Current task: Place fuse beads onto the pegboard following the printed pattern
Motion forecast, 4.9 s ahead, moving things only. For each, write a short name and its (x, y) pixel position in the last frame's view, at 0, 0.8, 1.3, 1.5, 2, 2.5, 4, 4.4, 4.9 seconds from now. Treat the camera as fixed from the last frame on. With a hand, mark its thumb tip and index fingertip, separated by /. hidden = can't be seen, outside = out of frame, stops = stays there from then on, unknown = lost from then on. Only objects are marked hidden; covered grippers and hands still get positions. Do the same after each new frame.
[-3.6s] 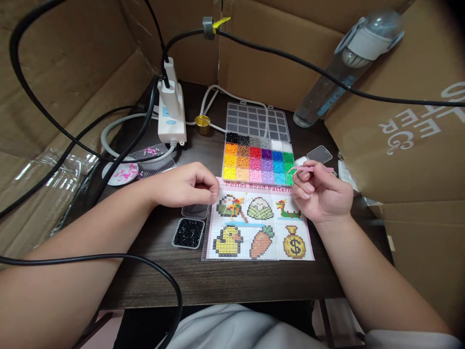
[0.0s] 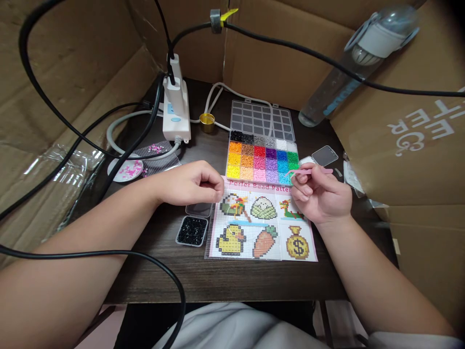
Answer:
pink tweezers: (310, 172) (272, 187) (279, 187) (304, 172) (318, 160) (311, 162) (281, 188) (280, 185) (266, 191)
right hand: (312, 168)/(306, 168) (263, 186)/(259, 185) (272, 186)/(270, 186) (301, 167)/(295, 171) (316, 159)/(315, 158) (313, 159)/(308, 159) (275, 189)/(269, 187) (269, 188)/(264, 184) (255, 196)/(250, 195)

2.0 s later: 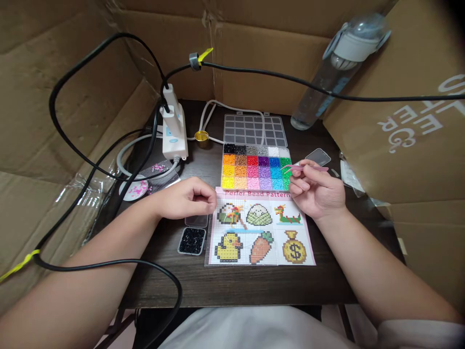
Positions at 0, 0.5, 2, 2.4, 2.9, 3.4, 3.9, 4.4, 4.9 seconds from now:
pink tweezers: (304, 168) (299, 170) (270, 197) (266, 196) (258, 201) stops
right hand: (301, 167)/(302, 165) (299, 167)/(296, 167) (265, 198)/(260, 196) (258, 198)/(252, 196) (248, 205)/(243, 205) stops

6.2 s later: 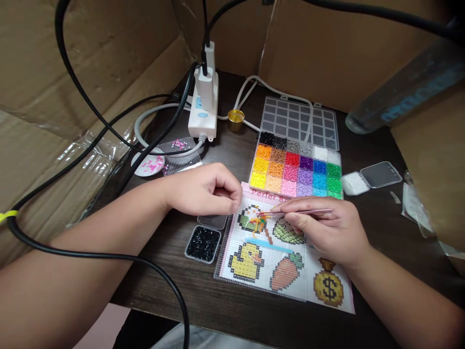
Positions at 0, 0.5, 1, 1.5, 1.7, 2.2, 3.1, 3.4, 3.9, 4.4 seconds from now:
pink tweezers: (296, 211) (297, 214) (299, 200) (300, 193) (301, 189) (303, 189) (298, 213) (297, 210) (297, 209) (298, 196)
left hand: (239, 212)/(231, 219) (237, 212)/(229, 219) (239, 213)/(229, 218) (240, 214)/(231, 217) (241, 214)/(247, 216) (242, 212)/(267, 198) (244, 202)/(236, 208) (241, 209)/(229, 216) (240, 212)/(229, 220) (239, 212)/(230, 220)
right hand: (283, 215)/(280, 213) (282, 215)/(279, 216) (287, 199)/(287, 199) (288, 189)/(288, 196) (293, 186)/(290, 194) (294, 185)/(290, 190) (283, 215)/(282, 219) (285, 213)/(282, 214) (285, 210)/(284, 210) (285, 194)/(286, 195)

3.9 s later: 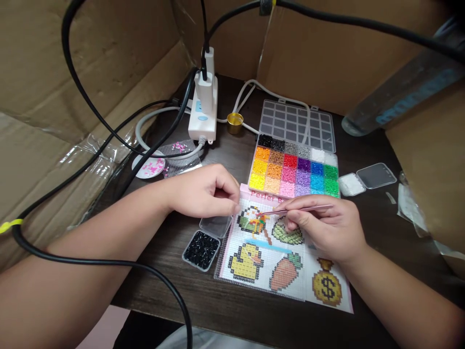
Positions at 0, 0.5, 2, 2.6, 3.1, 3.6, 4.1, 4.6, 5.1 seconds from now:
pink tweezers: (296, 209) (296, 197) (297, 200) (435, 175) (420, 194) (314, 212) (300, 213) (319, 203) (304, 218)
left hand: (240, 213)/(229, 221) (239, 213)/(230, 221) (239, 214)/(231, 222) (240, 223)/(224, 228) (232, 226)/(209, 224) (229, 219)/(223, 223) stops
right hand: (284, 211)/(282, 211) (284, 195)/(284, 196) (286, 197)/(287, 199) (406, 163)/(402, 161) (405, 185)/(394, 186) (297, 212)/(291, 210) (284, 213)/(275, 214) (303, 202)/(297, 200) (289, 216)/(281, 219)

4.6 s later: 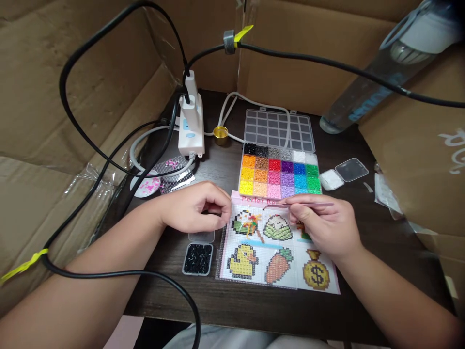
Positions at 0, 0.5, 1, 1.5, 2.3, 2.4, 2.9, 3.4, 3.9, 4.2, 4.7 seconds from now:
pink tweezers: (299, 204) (287, 218) (314, 198) (334, 174) (280, 174) (283, 175) (283, 167) (319, 159) (322, 157) (320, 156) (316, 157)
left hand: (225, 225)/(218, 231) (225, 227)/(219, 231) (226, 227)/(218, 231) (231, 222)/(227, 223) (228, 221)/(227, 224) (227, 222)/(226, 225) (227, 221)/(227, 224) (230, 223)/(236, 227) (232, 223)/(238, 224) (234, 214)/(239, 216) (233, 213)/(238, 214)
right hand: (287, 204)/(281, 203) (275, 217)/(268, 221) (304, 195)/(297, 194) (332, 170)/(320, 167) (257, 176)/(257, 174) (258, 175)/(258, 173) (266, 159)/(262, 163) (301, 154)/(294, 150) (311, 148)/(302, 148) (311, 146)/(303, 149) (307, 149)/(299, 150)

